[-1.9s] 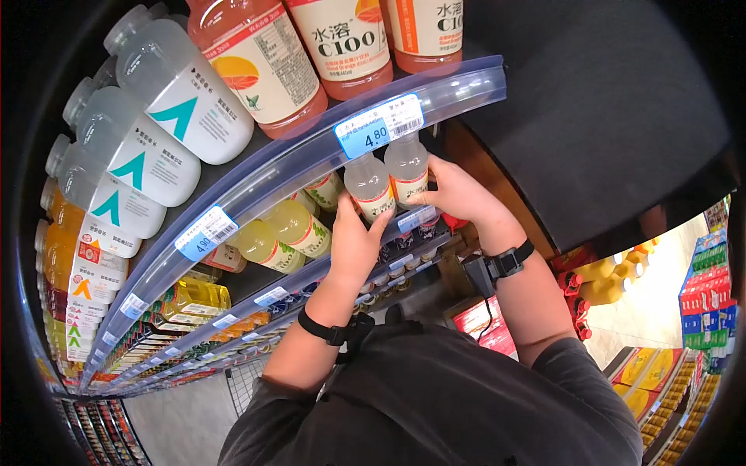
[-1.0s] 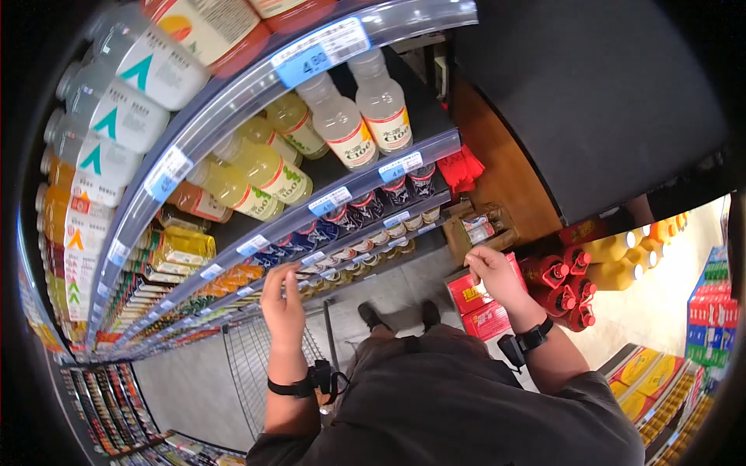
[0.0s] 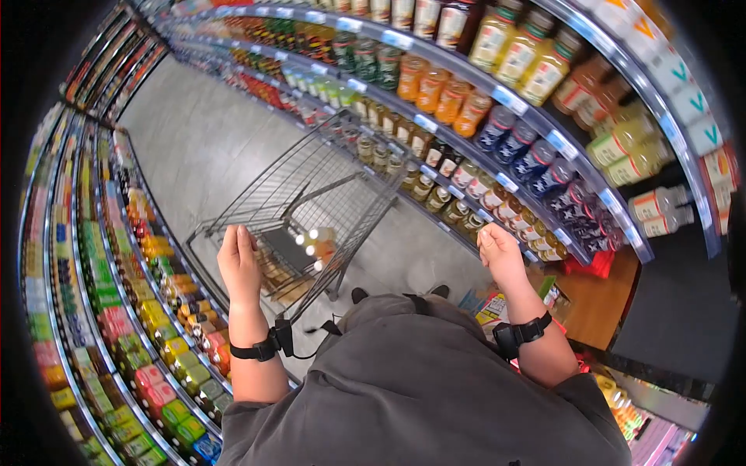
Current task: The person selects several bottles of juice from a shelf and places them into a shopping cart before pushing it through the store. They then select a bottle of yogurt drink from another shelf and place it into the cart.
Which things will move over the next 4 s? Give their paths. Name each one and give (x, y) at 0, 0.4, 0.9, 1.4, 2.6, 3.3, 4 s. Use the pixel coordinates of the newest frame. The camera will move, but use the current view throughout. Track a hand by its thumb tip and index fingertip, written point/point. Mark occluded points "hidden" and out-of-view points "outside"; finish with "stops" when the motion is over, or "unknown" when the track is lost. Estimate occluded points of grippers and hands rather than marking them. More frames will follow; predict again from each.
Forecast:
cloudy white C100 drink bottle: (319, 234) (319, 234) (319, 234) (319, 234) (324, 228) (254, 247) (266, 227)
left hand: (241, 226)/(248, 242) (192, 279)/(201, 291) (217, 275)/(219, 286) (276, 232)/(277, 239) (318, 224)/(314, 227) (230, 237)/(230, 236) (254, 237)/(263, 229)
right hand: (481, 231)/(479, 245) (363, 220)/(368, 239) (318, 222)/(326, 232) (314, 218)/(322, 222) (332, 234)/(323, 225) (267, 254)/(266, 255) (275, 244)/(273, 241)

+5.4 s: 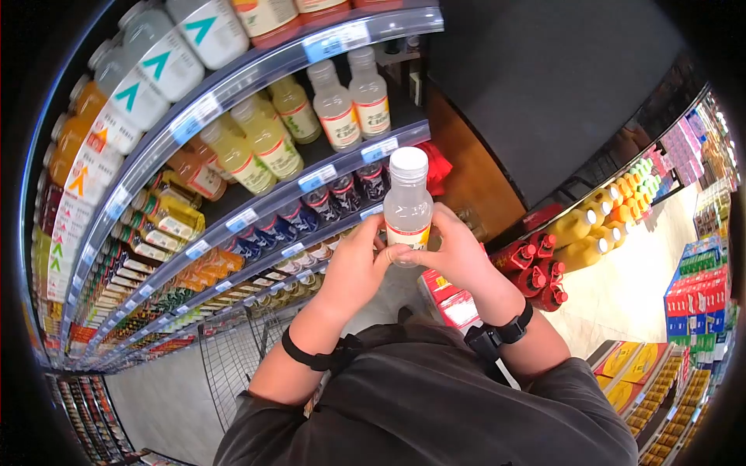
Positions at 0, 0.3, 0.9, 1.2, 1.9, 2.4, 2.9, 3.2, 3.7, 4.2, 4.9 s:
cloudy white C100 drink bottle: (408, 210) (437, 155) (430, 91) (414, 79) (404, 84) (401, 84) stops
left hand: (401, 248)/(390, 224) (424, 191)/(413, 160) (429, 147)/(406, 109) (420, 142)/(402, 104) (417, 152)/(403, 114) (407, 163)/(395, 124) (371, 180)/(362, 142) (305, 224)/(299, 189) (235, 277)/(243, 294) (199, 443)/(216, 450) outside
right hand: (405, 257)/(412, 212) (429, 195)/(434, 158) (421, 117)/(430, 89) (410, 109)/(413, 87) (408, 113)/(402, 90) (404, 114)/(399, 91) (403, 117)/(399, 91) (427, 123)/(432, 108) (450, 231)/(454, 244) (305, 318)/(321, 328) (245, 437)/(255, 440)

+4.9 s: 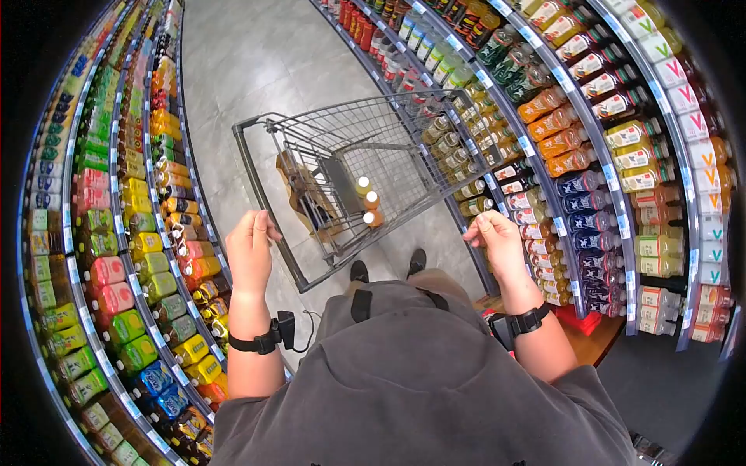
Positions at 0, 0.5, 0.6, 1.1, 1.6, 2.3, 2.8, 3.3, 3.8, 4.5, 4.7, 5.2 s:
orange C100 juice bottle: (373, 218) (373, 218) (373, 218) (373, 218) (374, 208) (377, 191) (358, 185) (463, 215) (585, 255) (656, 255) (662, 244) (662, 226)
left hand: (264, 211)/(270, 231) (300, 203)/(296, 213) (307, 188)/(307, 203) (368, 198)/(360, 202) (384, 211)/(376, 223) (371, 185)/(367, 195) (334, 142)/(332, 156) (449, 195)/(444, 174) (564, 271)/(575, 243) (637, 260)/(649, 243) (644, 246)/(654, 230) (647, 222)/(656, 210)
right hand: (480, 215)/(473, 228) (434, 198)/(438, 201) (427, 187)/(433, 193) (389, 200)/(396, 203) (388, 225)/(382, 221) (392, 208)/(380, 198) (380, 210)/(364, 209) (459, 244)/(438, 224) (566, 274)/(560, 252) (641, 265)/(646, 252) (650, 252)/(654, 243) (651, 230)/(663, 223)

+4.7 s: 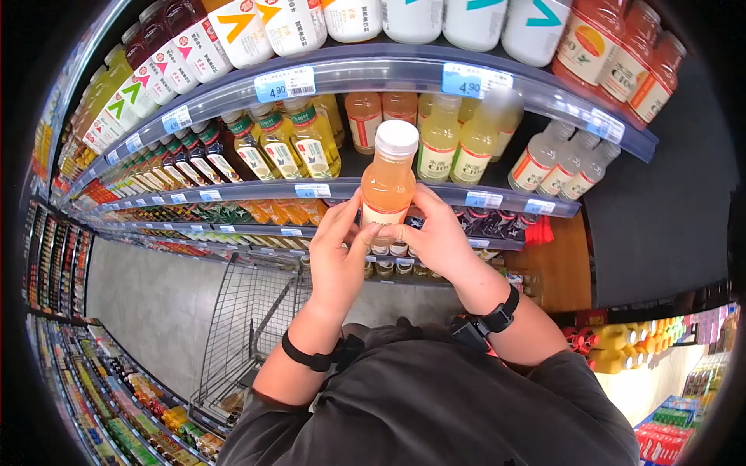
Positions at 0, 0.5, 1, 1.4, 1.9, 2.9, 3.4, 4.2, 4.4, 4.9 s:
orange C100 juice bottle: (388, 184) (376, 150) (363, 138) (366, 143) (358, 141) stops
left hand: (375, 229)/(358, 192) (363, 179)/(353, 150) (359, 166)/(346, 145) (359, 177)/(347, 152) (350, 188)/(341, 160) (291, 276)/(287, 286) (268, 308)/(264, 327) (228, 456)/(236, 463) outside outside
right hand: (380, 231)/(388, 195) (375, 179)/(384, 135) (363, 165)/(379, 131) (367, 169)/(380, 137) (364, 173)/(374, 141) (422, 236)/(430, 246) (430, 247)/(430, 265) (274, 400)/(270, 397) (255, 431)/(251, 428) outside

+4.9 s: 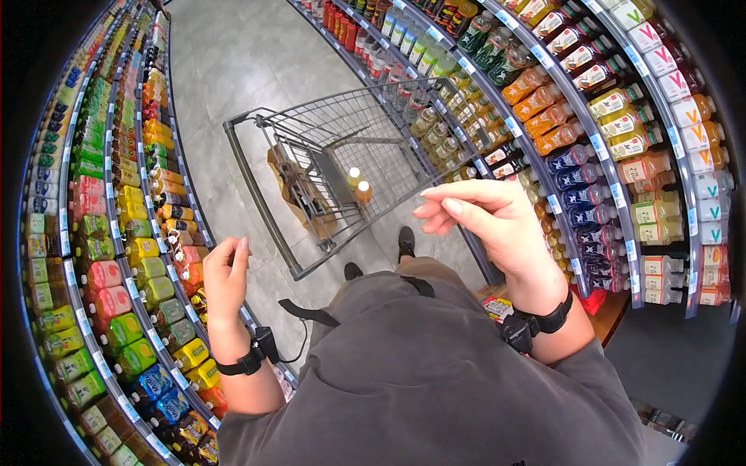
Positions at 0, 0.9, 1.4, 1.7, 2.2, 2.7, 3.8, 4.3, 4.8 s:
orange C100 juice bottle: (364, 192) (364, 192) (364, 192) (363, 194) (365, 190) (370, 176) (379, 163) (505, 180) (623, 225)
left hand: (246, 242)/(244, 257) (279, 179)/(274, 192) (359, 179)/(353, 182) (367, 191)/(352, 199) (370, 192)/(363, 196) (370, 171)/(366, 175) (372, 170)/(367, 146) (521, 201)/(507, 164) (610, 243)/(617, 212)
right hand: (449, 203)/(426, 193) (389, 147)/(388, 153) (379, 173)/(382, 179) (369, 207)/(368, 208) (376, 196)/(365, 188) (380, 185)/(370, 173) (398, 181)/(379, 177) (510, 218)/(498, 205) (640, 226)/(636, 219)

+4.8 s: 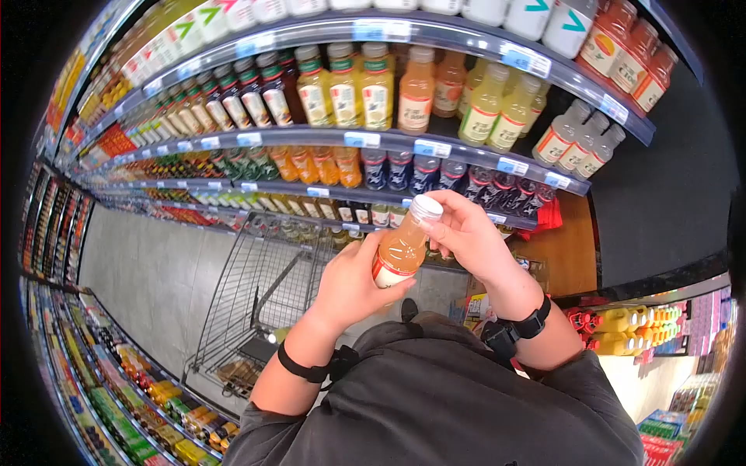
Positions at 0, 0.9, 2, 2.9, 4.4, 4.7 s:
orange C100 juice bottle: (402, 247) (477, 104) (451, 98) stops
left hand: (408, 283)/(387, 237) (460, 139)/(456, 93) (444, 106)/(442, 77) (431, 103)/(442, 77) (253, 323)/(257, 311) (224, 408)/(223, 400)
right hand: (422, 222)/(418, 211) (476, 104)/(484, 75) (455, 65)/(461, 63) (452, 74)/(462, 67) (417, 263)/(417, 263) (345, 328)/(348, 334)

